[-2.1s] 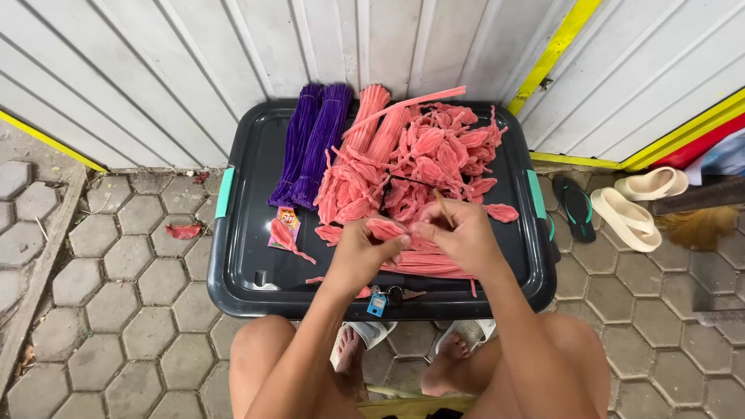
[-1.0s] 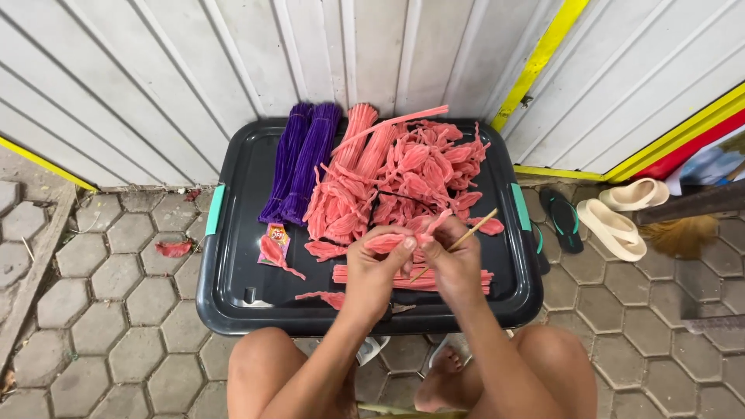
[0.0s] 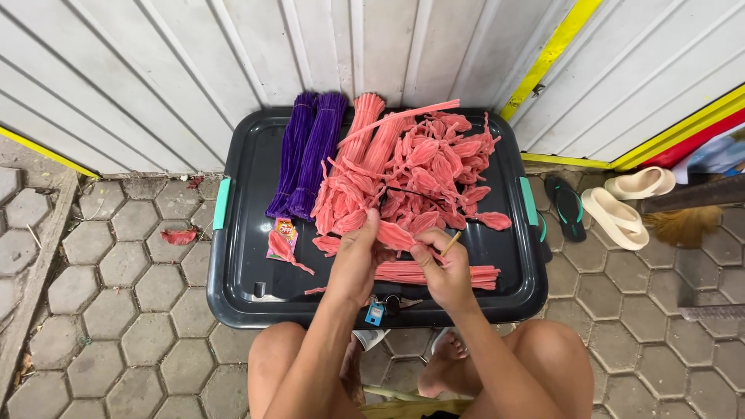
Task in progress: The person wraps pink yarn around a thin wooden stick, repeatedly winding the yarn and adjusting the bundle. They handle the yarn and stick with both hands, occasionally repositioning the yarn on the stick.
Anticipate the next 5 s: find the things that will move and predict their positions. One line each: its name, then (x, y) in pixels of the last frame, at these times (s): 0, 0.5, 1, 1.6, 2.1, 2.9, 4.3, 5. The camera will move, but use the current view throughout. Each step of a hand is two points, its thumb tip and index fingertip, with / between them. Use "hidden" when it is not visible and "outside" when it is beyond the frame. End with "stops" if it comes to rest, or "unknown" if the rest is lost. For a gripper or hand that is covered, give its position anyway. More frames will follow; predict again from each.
thin wooden stick: (447, 248) (439, 228) (449, 251) (462, 248) (431, 243) (437, 269) (454, 270) (654, 199)
pink pipe-cleaner petal: (396, 236) (393, 223) (413, 228) (421, 234) (406, 230) (352, 208) hidden hidden
small bunch of pink pipe cleaners: hidden hidden hidden hidden hidden hidden (423, 266) (665, 163)
left hand: (378, 209)/(400, 233) (373, 206)/(382, 214) (409, 226)/(406, 216) (414, 230)/(417, 225) (395, 215)/(408, 217) (365, 209)/(348, 193) (405, 297)/(395, 280) (400, 297)/(399, 287)
right hand: (413, 242)/(409, 248) (425, 228)/(419, 247) (427, 230)/(425, 241) (442, 227)/(445, 234) (412, 237)/(410, 236) (414, 267)/(415, 264) (432, 270)/(430, 260) (658, 164)/(633, 184)

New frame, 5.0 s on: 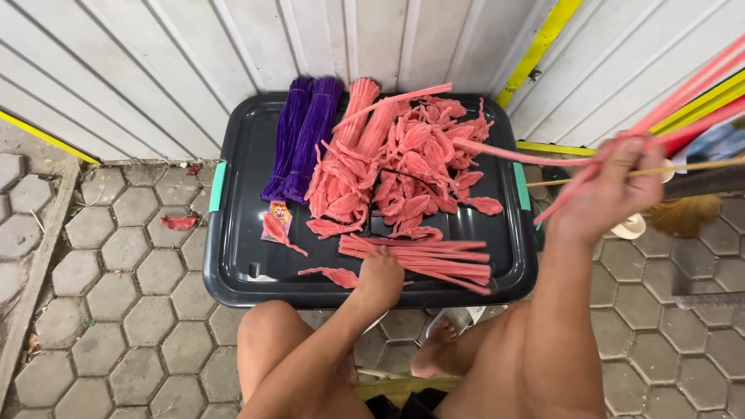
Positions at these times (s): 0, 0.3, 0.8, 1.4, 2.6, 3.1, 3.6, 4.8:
thin wooden stick: (634, 173) (545, 175) (436, 178) (442, 186) (451, 194) (369, 234) (411, 219) (430, 200)
small bunch of pink pipe cleaners: (646, 137) (421, 174) (383, 237) (408, 199) (412, 196) (315, 211) (314, 214) (399, 211)
left hand: (393, 278)/(393, 270) (401, 190)/(401, 181) (334, 167)/(347, 175) (395, 195)/(411, 208) (405, 201)/(415, 218) (260, 166)/(269, 166) (243, 155)/(262, 161) (383, 194)/(394, 205)
right hand: (639, 139)/(615, 159) (458, 190)/(454, 187) (416, 189)/(405, 186) (413, 193)/(412, 190) (413, 190)/(413, 188) (362, 241)/(360, 264) (385, 228)/(397, 238) (403, 202)/(400, 191)

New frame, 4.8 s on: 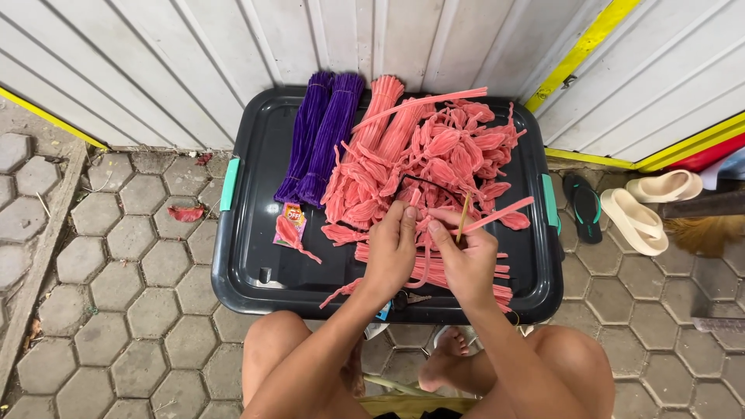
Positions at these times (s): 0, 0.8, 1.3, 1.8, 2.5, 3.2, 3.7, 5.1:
thin wooden stick: (462, 221) (473, 210) (468, 219) (440, 223) (402, 229) (400, 236) (408, 211) (468, 215)
small bunch of pink pipe cleaners: (426, 230) (444, 231) (437, 245) (381, 214) (373, 202) (362, 198) (429, 242) (435, 233)
left hand: (409, 210)/(420, 223) (436, 218)/(450, 234) (440, 227)/(453, 233) (341, 182)/(354, 183) (346, 181)/(366, 183) (330, 176)/(349, 181) (467, 279)/(465, 286) (433, 230)/(433, 258)
right hand: (432, 221)/(429, 209) (450, 208)/(441, 202) (441, 214)/(434, 209) (426, 229)/(421, 241) (412, 237)/(411, 263) (410, 241)/(394, 250) (411, 225)/(404, 229) (444, 217)/(440, 213)

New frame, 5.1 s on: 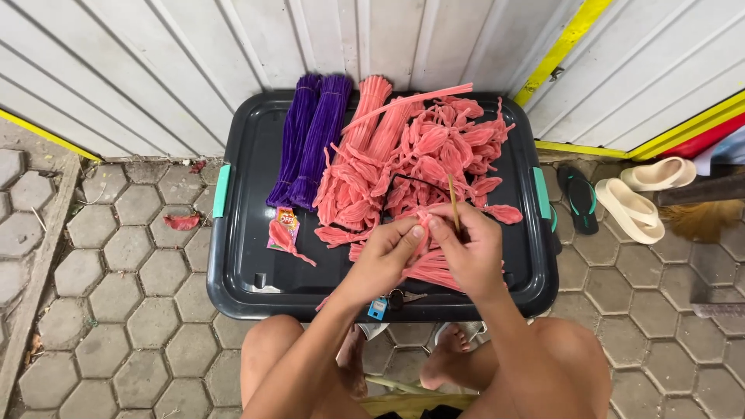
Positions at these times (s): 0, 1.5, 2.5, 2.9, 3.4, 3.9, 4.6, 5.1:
thin wooden stick: (455, 212) (410, 226) (430, 231) (442, 227) (448, 217) (443, 239) (446, 210) (433, 225)
small bunch of pink pipe cleaners: (424, 230) (389, 209) (404, 217) (390, 204) (430, 234) (434, 258) (422, 216) (417, 220)
left hand: (422, 228)/(423, 256) (382, 196)/(392, 211) (411, 211)/(413, 224) (379, 196)/(384, 213) (429, 224)/(428, 199) (436, 238)/(427, 266) (410, 206)/(413, 205) (416, 208)/(419, 212)
right hand: (432, 214)/(428, 210) (418, 231)/(421, 238) (437, 234)/(437, 239) (451, 228)/(440, 229) (439, 222)/(450, 248) (439, 234)/(451, 263) (431, 220)/(428, 233) (418, 227)/(427, 241)

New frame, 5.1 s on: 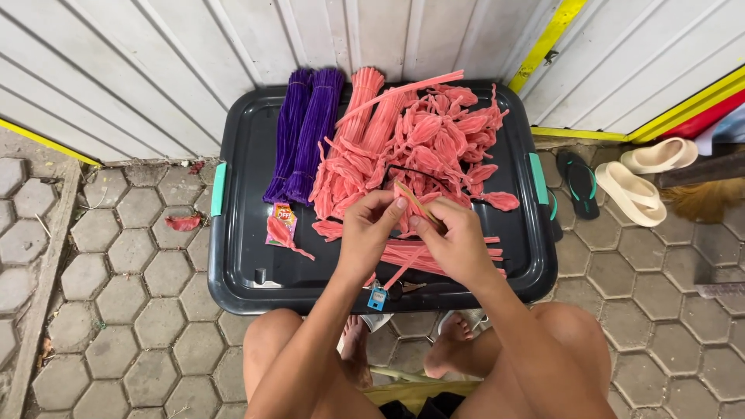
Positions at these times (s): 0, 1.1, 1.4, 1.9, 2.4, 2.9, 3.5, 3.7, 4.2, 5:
thin wooden stick: (426, 214) (429, 218) (389, 220) (424, 197) (392, 238) (409, 232) (407, 254) (398, 266) (440, 232) (433, 212)
small bunch of pink pipe cleaners: (410, 209) (398, 203) (374, 209) (416, 212) (397, 232) (387, 229) (389, 248) (388, 244) (408, 235) (407, 231)
left hand: (408, 198)/(412, 202) (387, 205)/(390, 205) (374, 201)/(372, 206) (409, 220)/(415, 237) (410, 220)/(415, 239) (394, 221)/(398, 236) (389, 234)/(395, 254) (396, 244)/(401, 260) (408, 245)/(418, 211) (412, 234)/(425, 205)
right hand: (411, 217)/(421, 230) (418, 220)/(416, 206) (396, 233)/(379, 233) (412, 207)/(407, 200) (408, 236)/(397, 231) (413, 232)/(393, 217) (412, 246)/(391, 234) (416, 245)/(397, 248) (413, 226)/(407, 241) (417, 226)/(411, 225)

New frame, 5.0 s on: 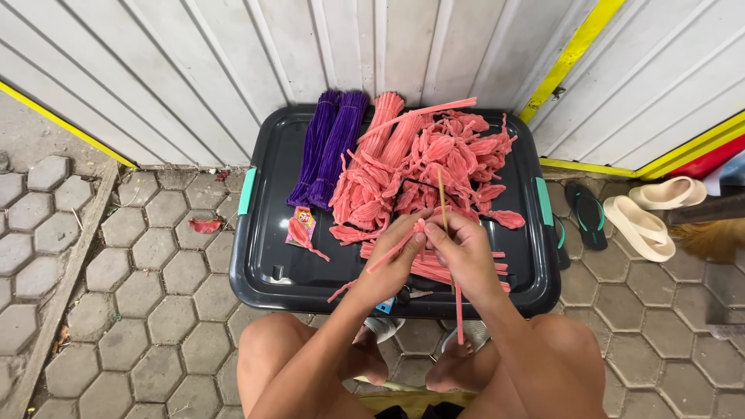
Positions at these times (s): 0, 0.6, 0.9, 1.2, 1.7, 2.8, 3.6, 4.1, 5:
thin wooden stick: (445, 214) (495, 220) (521, 201) (518, 192) (489, 204) (516, 190) (428, 216) (438, 232) (448, 223)
small bunch of pink pipe cleaners: (420, 228) (403, 221) (411, 236) (428, 254) (440, 249) (424, 221) (410, 249) (417, 234) (417, 233)
left hand: (425, 228)/(438, 204) (397, 213)/(410, 230) (405, 231)/(413, 229) (426, 249)/(427, 245) (437, 263)/(428, 260) (414, 238)/(408, 250) (401, 251)/(403, 258) (412, 236)/(414, 230) (401, 238)/(410, 231)
right hand: (429, 226)/(423, 225) (494, 222)/(473, 203) (497, 196)/(502, 184) (492, 198)/(494, 188) (452, 220)/(452, 203) (503, 192)/(499, 201) (419, 246)/(421, 259) (419, 226)/(432, 233) (421, 235)/(415, 239)

